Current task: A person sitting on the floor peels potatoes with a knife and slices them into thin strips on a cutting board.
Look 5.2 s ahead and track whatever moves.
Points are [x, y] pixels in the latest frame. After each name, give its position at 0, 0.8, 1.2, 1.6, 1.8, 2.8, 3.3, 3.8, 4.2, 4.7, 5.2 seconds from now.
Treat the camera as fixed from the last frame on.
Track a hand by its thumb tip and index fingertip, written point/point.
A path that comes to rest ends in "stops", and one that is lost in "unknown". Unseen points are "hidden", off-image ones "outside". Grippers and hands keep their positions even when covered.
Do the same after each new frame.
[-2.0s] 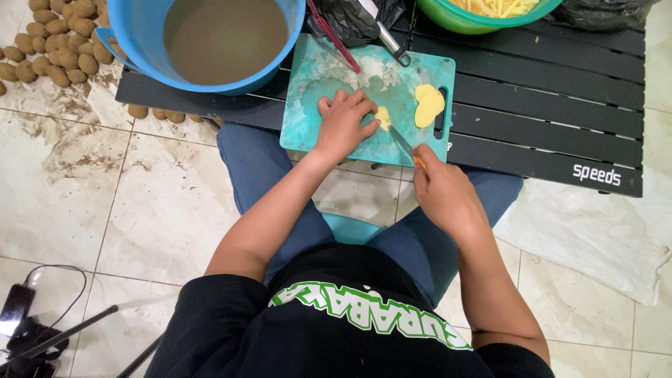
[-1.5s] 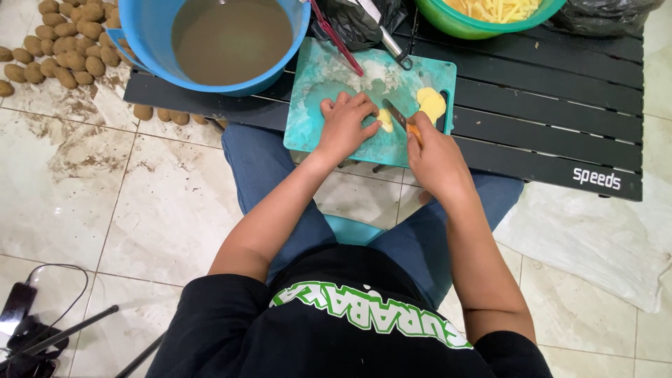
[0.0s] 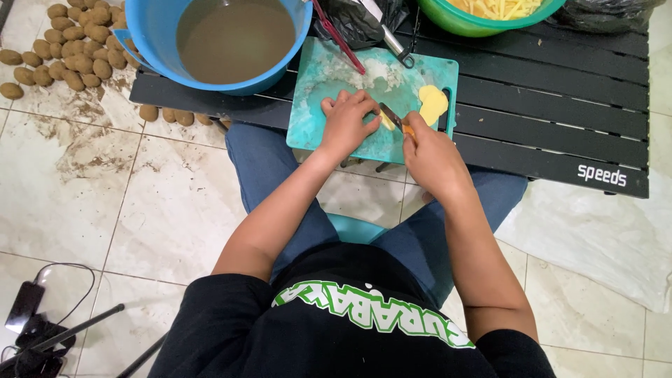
orange-handled knife: [400, 124] [421, 154] [434, 142] [418, 140] [420, 139] [384, 145] [392, 136] [426, 124] [391, 114] [383, 115] [384, 123]
small yellow potato slice: [386, 121] [387, 118] [387, 118] [383, 119] [385, 116] [359, 116] [366, 107] [371, 87] hidden hidden hidden
heap of potato strips: [496, 6] [496, 6] [496, 6] [496, 6] [496, 6] [496, 6] [496, 6] [496, 6] [496, 6] [496, 6] outside
left hand: [380, 119]/[375, 116] [378, 117]/[374, 117] [377, 115]/[376, 118] [375, 116]/[374, 116] [370, 107]/[371, 102] [349, 83]/[371, 82] [350, 79]/[379, 79] [369, 87]/[379, 72] outside outside [452, 34]/outside
right hand: [412, 137]/[406, 125] [437, 171]/[431, 154] [451, 145]/[445, 137] [431, 143]/[426, 133] [434, 144]/[429, 131] [391, 175]/[382, 153] [396, 169]/[387, 146] [418, 155]/[423, 129] [392, 143]/[388, 117] [381, 135]/[377, 110] [383, 138]/[381, 116]

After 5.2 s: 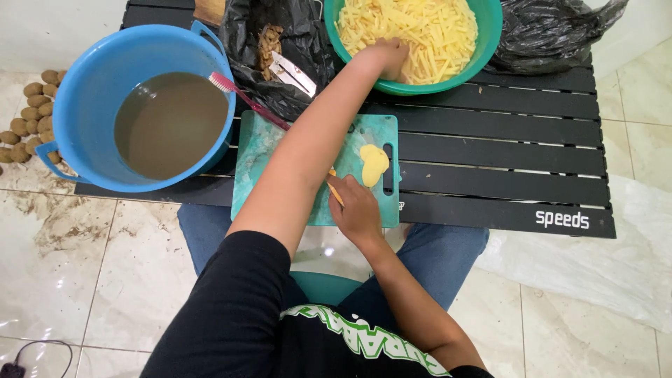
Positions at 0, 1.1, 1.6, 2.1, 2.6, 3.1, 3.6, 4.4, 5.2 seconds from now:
orange-handled knife: [333, 183] [333, 192] [331, 171] [332, 172] [332, 171] [333, 169] [333, 168] [332, 168] [392, 200]
heap of potato strips: [412, 34] [415, 35] [415, 33] [414, 32] [414, 31] [418, 32] [415, 29] [417, 30] [408, 93]
left hand: [402, 83]/[405, 49] [397, 63]/[414, 27] unknown
right hand: [334, 197]/[329, 176] [334, 197]/[330, 182] [335, 191]/[326, 175] [337, 192]/[326, 174] [336, 192]/[328, 171] [336, 192]/[329, 172] [336, 191]/[329, 172] [336, 192]/[328, 171] [386, 218]/[390, 195]

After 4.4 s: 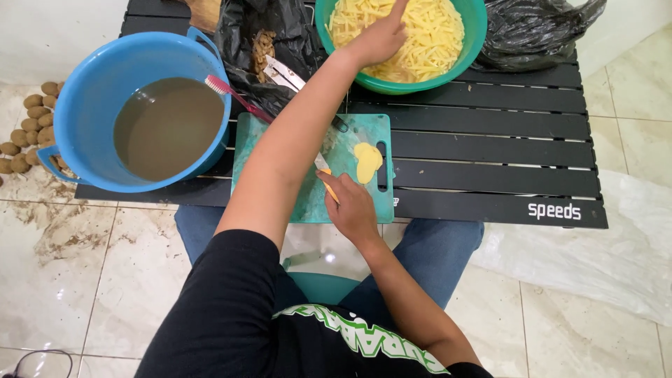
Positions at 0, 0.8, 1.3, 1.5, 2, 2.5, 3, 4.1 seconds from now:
orange-handled knife: [324, 170] [384, 200] [404, 201] [393, 200] [365, 213] [362, 219] [358, 188] [357, 214]
long oval potato slice: [366, 167] [366, 167] [366, 152] [355, 162] [341, 162] [329, 177] stops
heap of potato strips: [401, 34] [396, 87] stops
left hand: [406, 31]/outside [367, 103]/[358, 103] [369, 157]/[360, 149] [357, 156]/[354, 157] [339, 157]/[338, 158] [330, 180]/[320, 159] [340, 193]/[334, 174] [337, 192]/[328, 171]
right hand: [329, 193]/[320, 173] [379, 217]/[382, 194] [401, 222]/[408, 201] [392, 223]/[398, 204] [370, 231]/[370, 213] [369, 235]/[368, 216] [367, 206]/[366, 189] [367, 231]/[363, 215]

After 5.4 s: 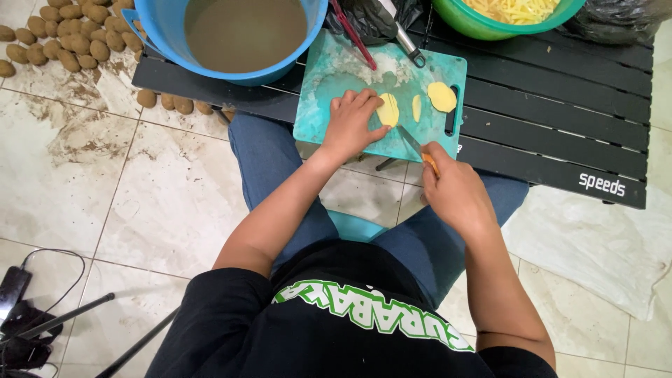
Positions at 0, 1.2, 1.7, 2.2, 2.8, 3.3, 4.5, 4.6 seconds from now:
orange-handled knife: [419, 150] [418, 149] [412, 113] [407, 117] [423, 155] [405, 113] [420, 162] [424, 159]
right hand: [429, 168]/[422, 153] [425, 166]/[420, 150] [421, 129]/[416, 113] [416, 132]/[410, 118] [433, 172]/[426, 156] [411, 126]/[407, 113] [430, 180]/[423, 165] [433, 176]/[427, 159]

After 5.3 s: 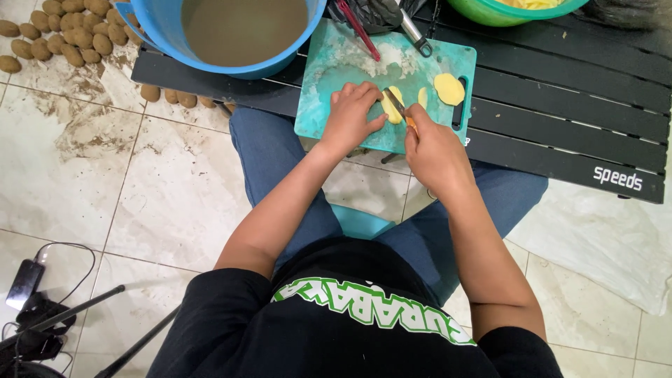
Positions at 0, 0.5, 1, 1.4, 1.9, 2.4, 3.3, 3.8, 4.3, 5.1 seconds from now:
orange-handled knife: [404, 113] [416, 150] [408, 110] [403, 112] [408, 128] [414, 145] [444, 133] [425, 132] [419, 134] [386, 100]
long oval potato slice: [393, 105] [391, 104] [390, 103] [391, 104] [391, 103] [391, 103] [391, 104] [391, 107] [374, 90] [442, 14]
left hand: [384, 117]/[380, 103] [383, 116]/[378, 102] [384, 115]/[379, 101] [384, 116]/[377, 102] [382, 117]/[378, 103] [383, 115]/[377, 104] [377, 108]/[375, 107] [377, 102]/[376, 100] [385, 80]/[393, 82] outside
right hand: [413, 131]/[407, 117] [425, 169]/[419, 154] [415, 128]/[410, 113] [412, 127]/[404, 113] [417, 144]/[410, 130] [425, 161]/[417, 147] [457, 137]/[452, 129] [435, 136]/[431, 125] [434, 138]/[428, 125] [390, 116]/[393, 97]

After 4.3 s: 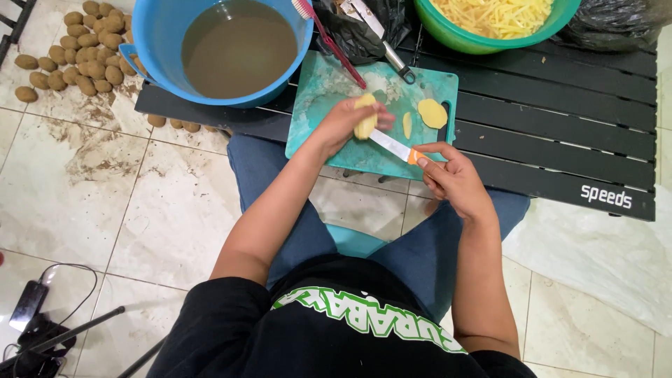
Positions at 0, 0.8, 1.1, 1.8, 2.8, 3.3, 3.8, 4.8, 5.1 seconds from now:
orange-handled knife: [408, 155] [376, 124] [378, 121] [383, 117] [386, 123] [384, 114] [387, 116] [436, 154] [415, 159]
long oval potato slice: [365, 116] [428, 46] outside hidden hidden hidden hidden hidden hidden
heap of potato strips: [491, 14] [491, 14] [491, 14] outside outside outside outside [493, 4] [493, 4]
left hand: [376, 106]/[383, 107] [444, 27]/[451, 33] outside outside [457, 34]/outside outside [454, 11]/outside [404, 130]/[406, 115] [398, 138]/[397, 121]
right hand: [422, 160]/[416, 147] [380, 139]/[383, 122] [381, 135]/[384, 119] [387, 133]/[388, 117] [386, 134]/[389, 118] [386, 130]/[389, 114] [388, 131]/[391, 114] [440, 167]/[444, 152] [419, 173]/[422, 155]

